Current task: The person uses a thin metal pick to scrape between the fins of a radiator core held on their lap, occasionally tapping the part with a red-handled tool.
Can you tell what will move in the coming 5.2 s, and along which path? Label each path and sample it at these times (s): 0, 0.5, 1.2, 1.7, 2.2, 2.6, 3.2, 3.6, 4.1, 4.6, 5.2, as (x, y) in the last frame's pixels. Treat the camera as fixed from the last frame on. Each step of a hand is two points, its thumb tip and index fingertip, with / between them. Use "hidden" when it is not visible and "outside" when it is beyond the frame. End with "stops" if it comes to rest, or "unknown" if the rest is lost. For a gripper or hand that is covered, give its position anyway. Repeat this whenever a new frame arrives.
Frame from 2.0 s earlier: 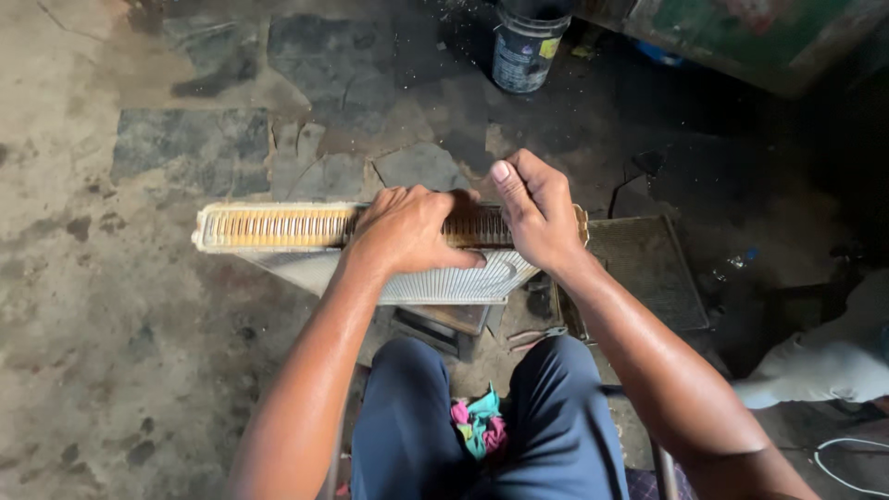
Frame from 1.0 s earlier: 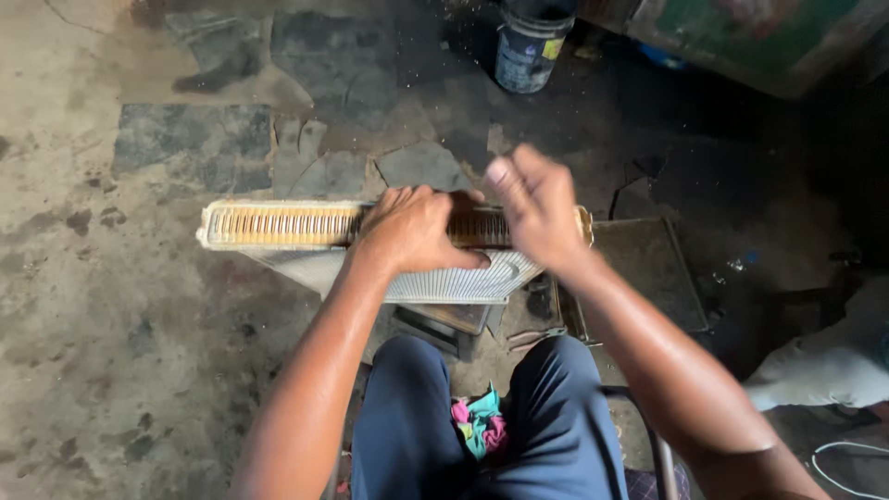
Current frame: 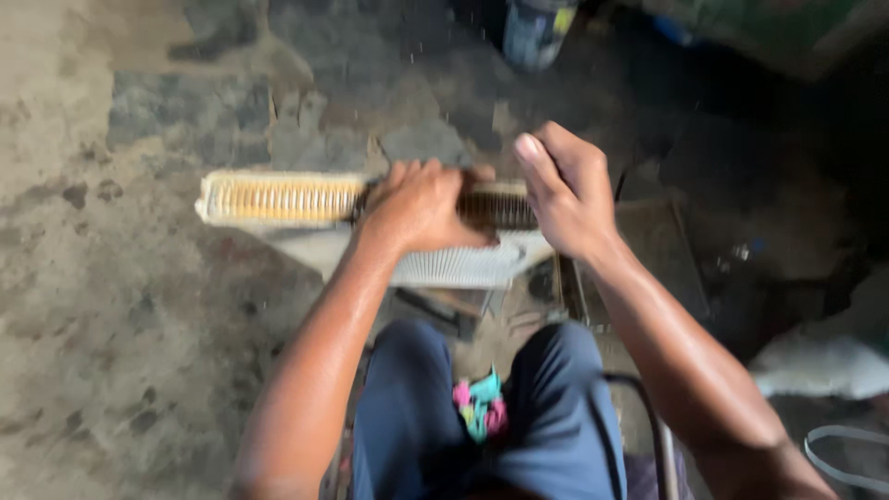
radiator core with yellowish slotted header: (394, 222) (399, 227) (401, 230) (398, 228) (398, 229) (396, 226) (399, 230) (401, 227) (410, 240) (401, 231) (391, 228)
thin metal rod with red ring handle: (577, 162) (578, 159) (648, 120) (701, 90) (659, 120) (656, 123) (577, 162) (581, 166) (588, 172) (551, 194) (528, 207)
left hand: (491, 253)/(485, 176) (485, 252)/(482, 181) (487, 258)/(483, 181) (484, 254)/(482, 183) (484, 256)/(483, 186) (483, 255)/(482, 187) (483, 257)/(482, 184) (488, 257)/(469, 197) (491, 271)/(491, 192) (486, 264)/(482, 193) (482, 266)/(474, 182)
right hand: (522, 139)/(536, 177) outside/(603, 43) (532, 126)/(524, 156) outside outside outside outside/(596, 40) (513, 138)/(514, 165) outside/(636, 49) (553, 120)/(542, 148) (569, 272)/(576, 189)

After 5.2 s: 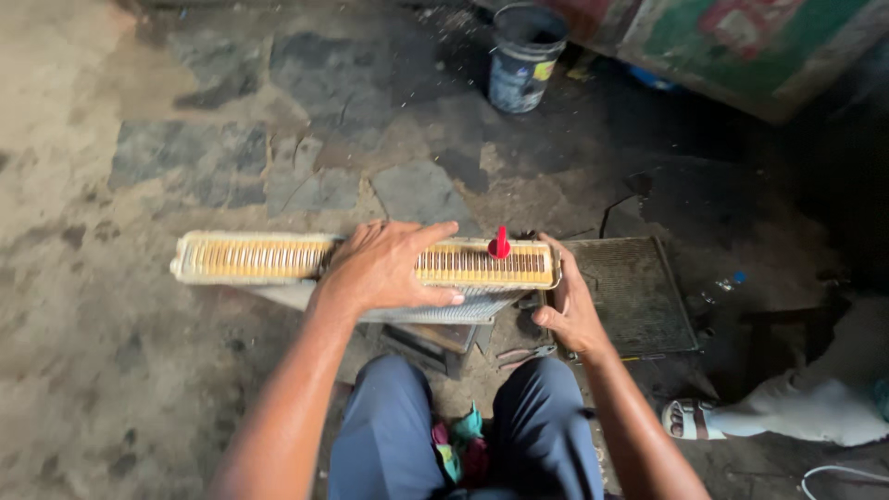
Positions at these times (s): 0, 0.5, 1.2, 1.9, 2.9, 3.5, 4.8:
radiator core with yellowish slotted header: (369, 269) (391, 258) (379, 266) (378, 266) (380, 265) (380, 269) (379, 261)
thin metal rod with red ring handle: (500, 247) (511, 249) (520, 213) (504, 251) (529, 231) (515, 230) (505, 242)
left hand: (454, 306)/(449, 224) (513, 279)/(525, 220) (561, 227)/(547, 160) (525, 259)/(521, 223) (540, 254)/(538, 207) (535, 242)/(524, 201) (526, 255)/(520, 222)
right hand: (536, 311)/(547, 228) (516, 288)/(535, 244) (516, 285)/(529, 243) (515, 279)/(528, 239) (518, 292)/(529, 250) stops

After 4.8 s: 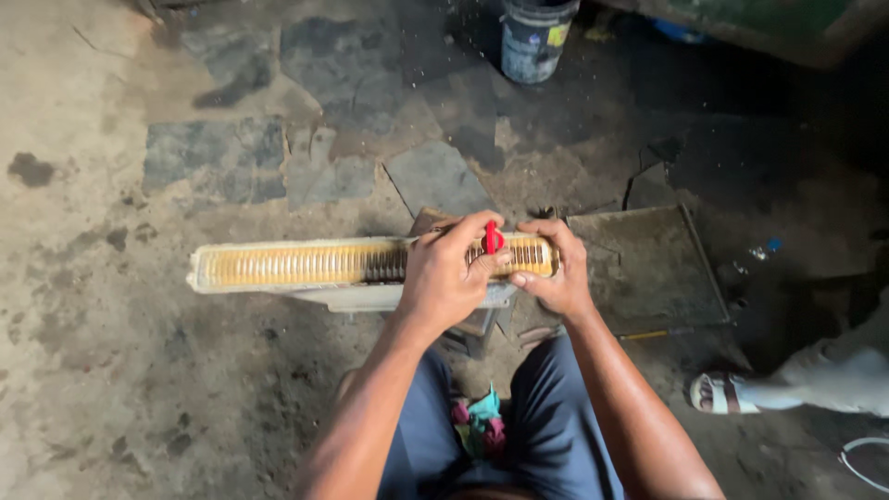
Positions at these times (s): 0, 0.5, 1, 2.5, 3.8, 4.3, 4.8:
radiator core with yellowish slotted header: (375, 267) (373, 276) (371, 284) stops
thin metal rod with red ring handle: (493, 239) (491, 257) (518, 257) (490, 241) (425, 101) (415, 82) (403, 84)
left hand: (510, 254)/(501, 220) (506, 264)/(496, 235) (530, 269)/(528, 227) (507, 259)/(498, 228) (468, 136)/(456, 89) (458, 100)/(463, 75) (426, 27)/(448, 50)

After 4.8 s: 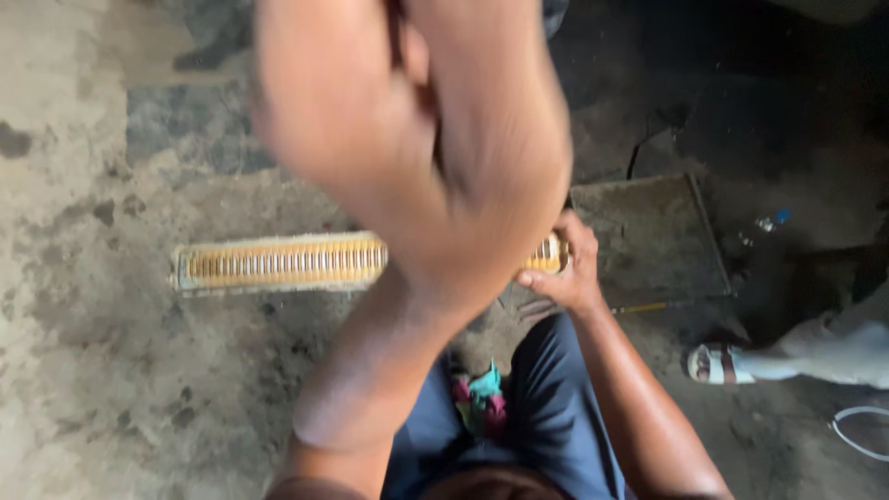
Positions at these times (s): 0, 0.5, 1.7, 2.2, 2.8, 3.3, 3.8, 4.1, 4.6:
thin metal rod with red ring handle: (395, 42) (375, 44) (447, 119) (510, 205) (502, 202) (491, 213) (475, 229) (493, 211) (490, 222)
left hand: outside (449, 62)/(449, 50) (486, 108)/(481, 96) (523, 195)/(519, 182) (489, 287)/(453, 203) (491, 276)/(447, 226) (488, 276)/(449, 219) stops
right hand: (516, 274)/(535, 226) (515, 272)/(532, 221) (517, 264)/(534, 214) (519, 262)/(535, 213) (529, 236)/(534, 195) (452, 152)/(456, 179) (475, 88)/(463, 134) (480, 160)/(461, 163) (478, 134)/(468, 147)

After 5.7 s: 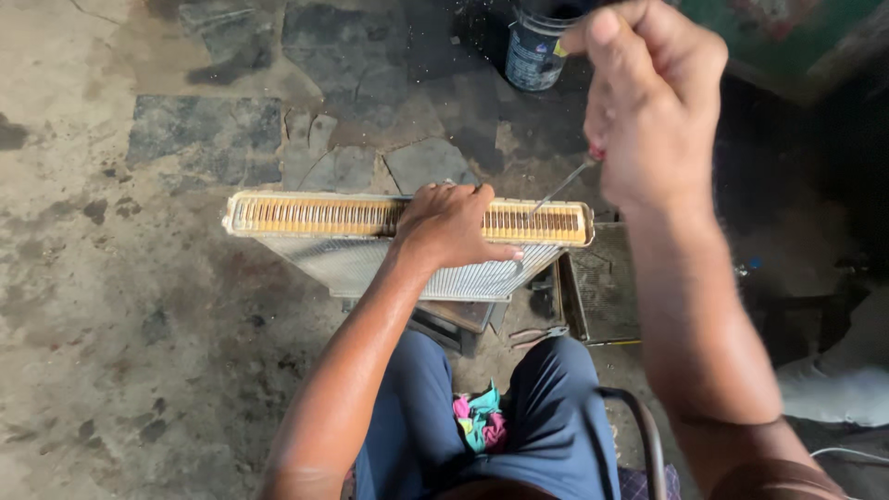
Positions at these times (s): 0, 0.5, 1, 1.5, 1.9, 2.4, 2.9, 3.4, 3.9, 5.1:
thin metal rod with red ring handle: (569, 179) (557, 190) (547, 199) (542, 198) (552, 186) (565, 168) (638, 134) (629, 143) (637, 143) (547, 199)
right hand: (594, 34)/(572, 68) (505, 138)/(501, 157) (533, 76)/(523, 98) (545, 78)/(538, 100) (479, 144)/(481, 164) (655, 17)/(632, 81) outside/(801, 41) outside/(811, 51) outside/(837, 50) (537, 74)/(534, 118)

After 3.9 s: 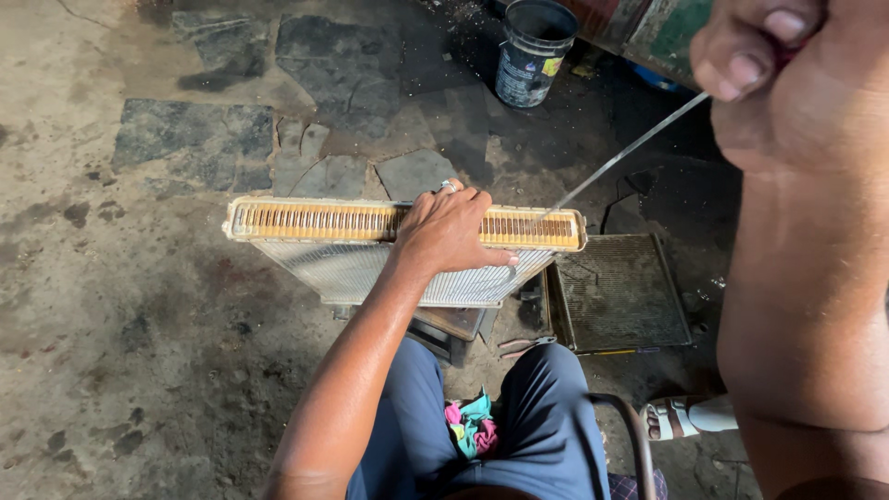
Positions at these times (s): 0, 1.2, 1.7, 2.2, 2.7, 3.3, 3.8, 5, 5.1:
thin metal rod with red ring handle: (628, 150) (543, 201) (547, 201) (550, 201) (553, 201) (557, 205) hidden hidden hidden
right hand: outside/(807, 69) (536, 84)/(532, 125) (536, 133)/(519, 147) (497, 169)/(492, 189) (565, 93)/(543, 113) (581, 118)/(556, 130) (501, 177)/(491, 187) (506, 179)/(494, 183) (535, 155)/(519, 158)

